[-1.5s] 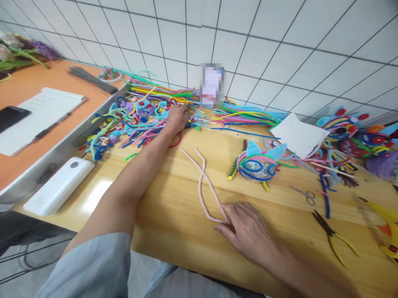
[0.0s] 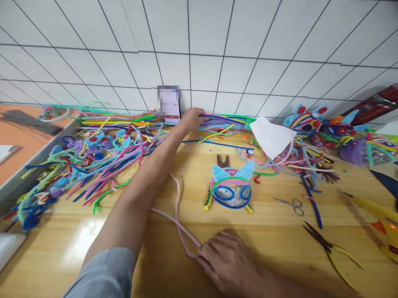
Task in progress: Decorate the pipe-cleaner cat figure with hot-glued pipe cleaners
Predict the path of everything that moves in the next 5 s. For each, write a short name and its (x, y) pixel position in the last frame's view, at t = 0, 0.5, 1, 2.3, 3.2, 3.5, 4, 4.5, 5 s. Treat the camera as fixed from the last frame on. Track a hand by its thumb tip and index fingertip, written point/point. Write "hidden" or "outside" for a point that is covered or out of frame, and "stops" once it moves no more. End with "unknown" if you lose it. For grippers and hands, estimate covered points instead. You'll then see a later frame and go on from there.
bunch of light blue and multicolored pipe cleaners: (221, 123) (223, 124) (220, 135) (230, 120) (228, 126) (225, 130) (225, 128) (225, 121) (223, 124)
left hand: (207, 117)/(204, 120) (212, 119)/(210, 122) (216, 125)/(211, 128) (211, 114)/(219, 108) (213, 129)/(214, 128) (214, 132)/(209, 130) (205, 142)/(210, 139) (205, 144)/(210, 139) (205, 124)/(202, 125)
right hand: (198, 253)/(202, 260) (200, 255)/(201, 259) (200, 255)/(201, 259) (200, 254)/(201, 259) (199, 253)/(204, 260) (199, 254)/(202, 259) (247, 120)/(246, 122) (233, 113)/(232, 115) (232, 121)/(231, 120)

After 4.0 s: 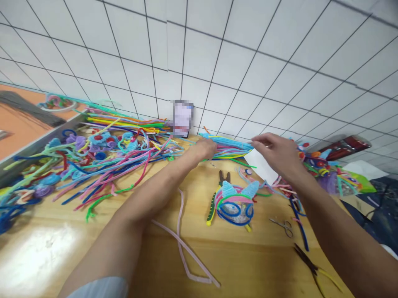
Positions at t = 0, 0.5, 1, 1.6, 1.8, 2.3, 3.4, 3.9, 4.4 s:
dark blue pipe cleaner: hidden hidden hidden hidden hidden hidden (220, 130) (232, 116) (235, 120)
thin pale pink pipe cleaner: hidden hidden hidden hidden hidden hidden (221, 123) (241, 110) (245, 107)
left hand: (209, 157)/(213, 154) (209, 158)/(213, 154) (211, 141)/(208, 141) (214, 157)/(216, 154) (214, 156)/(216, 155) (216, 154)/(218, 155) (217, 155)/(220, 155) stops
right hand: (254, 145)/(252, 146) (236, 135)/(235, 136) (234, 141)/(233, 140) (236, 139)/(234, 139) (233, 142)/(233, 142) (236, 141)/(237, 141) (228, 132)/(227, 133) (234, 117)/(238, 118) (238, 112)/(243, 117)

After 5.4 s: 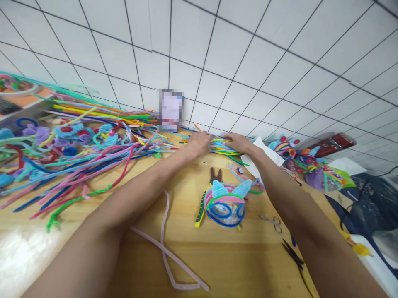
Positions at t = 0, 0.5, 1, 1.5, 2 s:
bunch of light blue and multicolored pipe cleaners: (221, 145) (219, 137) (221, 130) (216, 141) (216, 141)
left hand: (208, 148)/(209, 141) (207, 125)/(209, 127) (207, 116)/(208, 120) (209, 111)/(211, 115) (196, 113)/(201, 118)
right hand: (223, 143)/(221, 140) (224, 134)/(225, 133) (233, 129)/(232, 129) (232, 132)/(232, 128) (308, 202)/(319, 186)

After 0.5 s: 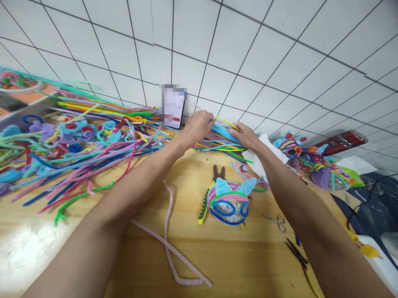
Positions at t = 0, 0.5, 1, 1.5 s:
left hand: (211, 122)/(212, 123) (211, 112)/(212, 116) (213, 107)/(215, 111) (200, 109)/(204, 114)
right hand: (228, 130)/(229, 130) (237, 126)/(237, 126) (236, 129)/(236, 125) (319, 201)/(331, 186)

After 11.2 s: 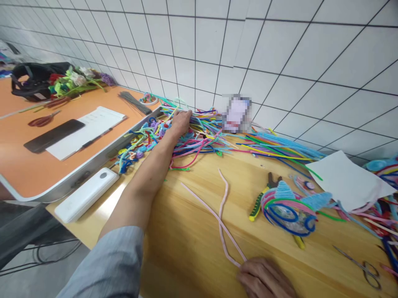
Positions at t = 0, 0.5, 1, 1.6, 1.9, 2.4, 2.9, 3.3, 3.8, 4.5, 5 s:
bent pale pink pipe cleaner: (220, 215) (220, 215) (220, 215) (220, 215) (221, 218) (219, 215) (222, 210) (222, 210) (223, 206) (209, 161) (204, 156)
long pale pink pipe cleaner: (218, 219) (218, 219) (218, 219) (218, 219) (215, 218) (216, 213) (218, 208) (219, 206) (223, 206) (215, 197) (210, 178)
left hand: (187, 119)/(192, 116) (187, 117)/(189, 112) (190, 114)/(193, 112) (221, 142)/(220, 146) (223, 252)/(231, 244) (232, 239)/(230, 243) (227, 225)/(223, 228) (215, 199)/(214, 203) (209, 186)/(216, 192) (209, 180)/(209, 170) (207, 169)/(203, 171)

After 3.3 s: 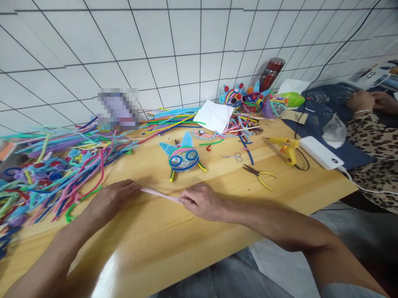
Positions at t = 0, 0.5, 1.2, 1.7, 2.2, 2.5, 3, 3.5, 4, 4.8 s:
bent pale pink pipe cleaner: (152, 192) (148, 189) (116, 166) (112, 165) (115, 161) stops
long pale pink pipe cleaner: (151, 191) (151, 189) (150, 188) (138, 177) (129, 164) (131, 161) stops
short pale pink pipe cleaner: hidden hidden hidden hidden hidden hidden (230, 126) (237, 107) (207, 165) (202, 176)
left hand: (137, 190)/(144, 193) (127, 184)/(141, 184) (123, 180)/(125, 172) (124, 173)/(125, 177) (109, 166)/(110, 167) (133, 165)/(131, 165) (153, 165)/(155, 168) (152, 167)/(155, 172) (196, 197)/(196, 201) (199, 212)/(195, 220)
right hand: (179, 199)/(182, 203) (183, 194)/(186, 199) (238, 115)/(236, 118) (233, 117)/(232, 120) (238, 131)/(235, 131) (237, 125)/(235, 127) (226, 124)/(229, 126) (228, 113)/(233, 119) (198, 173)/(209, 174) (194, 183)/(206, 186)

